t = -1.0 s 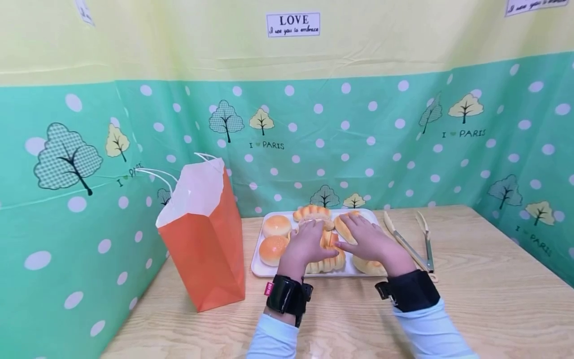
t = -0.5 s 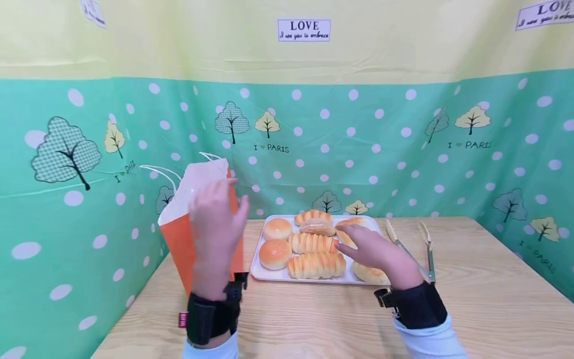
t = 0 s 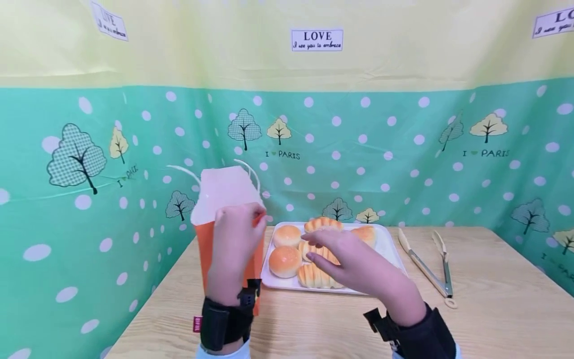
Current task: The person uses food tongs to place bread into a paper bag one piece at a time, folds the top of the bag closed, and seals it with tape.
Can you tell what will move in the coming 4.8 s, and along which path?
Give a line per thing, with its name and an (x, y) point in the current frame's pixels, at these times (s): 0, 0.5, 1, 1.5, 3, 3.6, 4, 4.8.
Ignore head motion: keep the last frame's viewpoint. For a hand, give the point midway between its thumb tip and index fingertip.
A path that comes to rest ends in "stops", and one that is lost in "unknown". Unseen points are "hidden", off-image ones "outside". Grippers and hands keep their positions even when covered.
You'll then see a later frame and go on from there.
orange paper bag: (224, 227) (247, 243) (249, 246) (249, 247) (257, 235) (258, 237) stops
metal food tongs with cream tips: (432, 265) (432, 265) (432, 265) (432, 265) (431, 257) (430, 261) (433, 243) (420, 275)
left hand: (262, 217) (301, 248) (269, 224) (256, 234) (236, 209) (243, 209) stops
right hand: (303, 248) (302, 250) (296, 264) (297, 281) (437, 283) (432, 275) (436, 250) (424, 280)

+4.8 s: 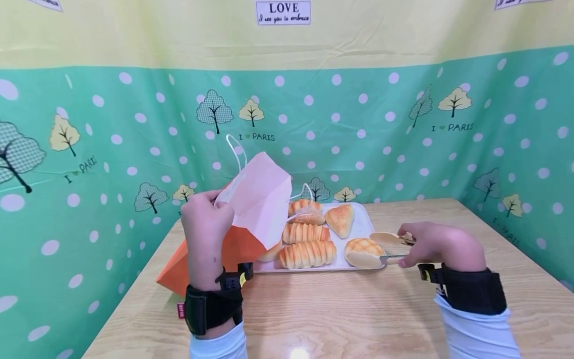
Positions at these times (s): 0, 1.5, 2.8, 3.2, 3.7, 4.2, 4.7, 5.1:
orange paper bag: (234, 227) (237, 223) (226, 218) stops
metal food tongs with cream tips: (393, 250) (353, 174) (330, 186) (353, 198) (342, 243) (345, 242) (347, 227) (347, 232)
round crosshatched bun: (363, 252) (311, 139) hidden hidden hidden hidden hidden hidden
long ridged bread roll: (308, 254) (308, 254) (308, 254) (308, 254) (308, 254) (307, 251) (314, 225) (318, 227)
left hand: (216, 199) (206, 197) (185, 195) (188, 197) (193, 194) stops
right hand: (397, 254) (354, 196) (329, 203) (351, 214) (347, 256) (353, 253) (352, 239) (348, 229)

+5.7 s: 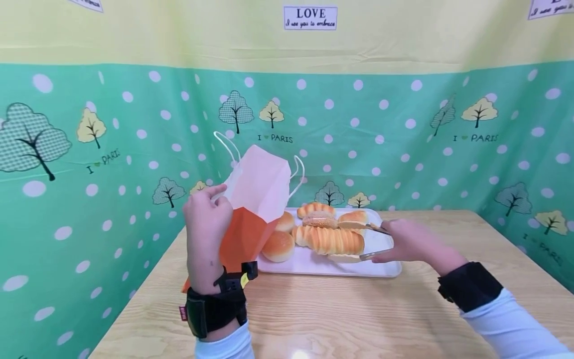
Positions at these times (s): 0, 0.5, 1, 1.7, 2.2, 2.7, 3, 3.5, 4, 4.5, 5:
orange paper bag: (245, 214) (242, 213) (243, 213) (240, 218) (238, 218) (237, 214) (233, 211) (240, 207) stops
metal food tongs with cream tips: (368, 243) (367, 237) (354, 200) (293, 196) (294, 209) (294, 204) (305, 190) (356, 206) (355, 236) (362, 245) (350, 244)
long ridged bread roll: (337, 241) (333, 235) (322, 170) (253, 170) (257, 190) (256, 212) hidden hidden hidden hidden hidden
left hand: (216, 192) (213, 192) (215, 191) (211, 192) (205, 192) (200, 193) (192, 192) (204, 188) (208, 188) stops
right hand: (376, 255) (382, 248) (362, 221) (304, 214) (308, 230) (303, 220) (315, 208) (364, 215) (362, 243) (370, 253) (356, 251)

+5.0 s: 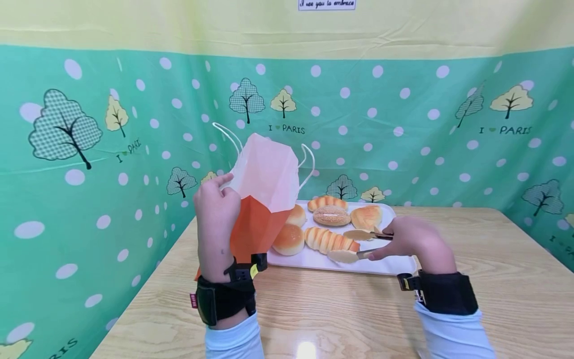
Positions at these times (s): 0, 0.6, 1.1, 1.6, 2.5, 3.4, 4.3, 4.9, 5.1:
metal food tongs with cream tips: (368, 245) (370, 237) (381, 175) (316, 185) (306, 199) (308, 203) (367, 160) (330, 222) (317, 241)
long ridged bread roll: (331, 241) (334, 230) (348, 131) (272, 132) (267, 156) (265, 199) hidden hidden hidden
left hand: (223, 182) (223, 183) (222, 183) (221, 183) (223, 182) (218, 183) (213, 184) stops
right hand: (374, 253) (381, 245) (389, 187) (324, 200) (314, 205) (313, 209) (366, 184) (334, 230) (316, 251)

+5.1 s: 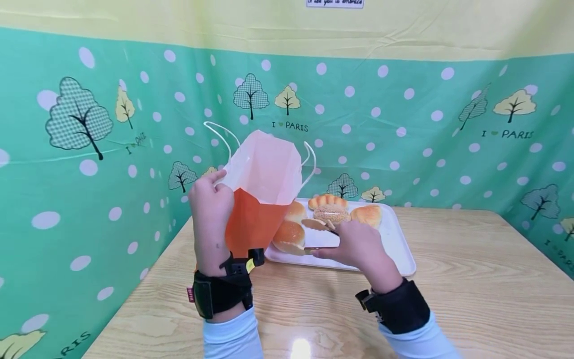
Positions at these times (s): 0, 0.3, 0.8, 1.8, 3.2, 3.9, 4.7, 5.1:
metal food tongs with cream tips: (321, 239) (318, 240) (348, 248) (349, 213) (316, 201) (316, 203) (333, 185) (404, 175)
smooth round bun: (289, 236) (290, 237) (313, 241) (323, 198) (284, 171) (283, 180) (263, 195) (267, 195)
left hand: (215, 178) (217, 178) (220, 178) (223, 179) (224, 180) (225, 178) (223, 177) (231, 175)
right hand: (320, 249) (324, 255) (357, 257) (355, 228) (324, 221) (326, 221) (343, 200) (408, 199)

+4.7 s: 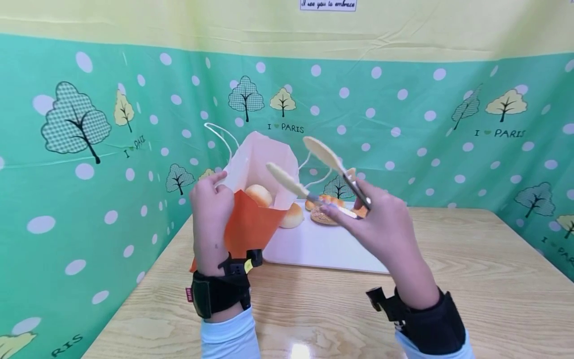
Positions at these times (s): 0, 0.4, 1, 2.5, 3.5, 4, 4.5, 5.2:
metal food tongs with cream tips: (326, 185) (397, 175) (391, 231) (394, 241) (362, 156) (307, 195) (307, 201) (310, 198)
triangular bread: (363, 219) (363, 219) (363, 219) (365, 234) (322, 102) (262, 161) (267, 175) (269, 174)
left hand: (217, 178) (226, 177) stops
right hand: (336, 200) (401, 198) (397, 241) (403, 248) (369, 173) (313, 202) stops

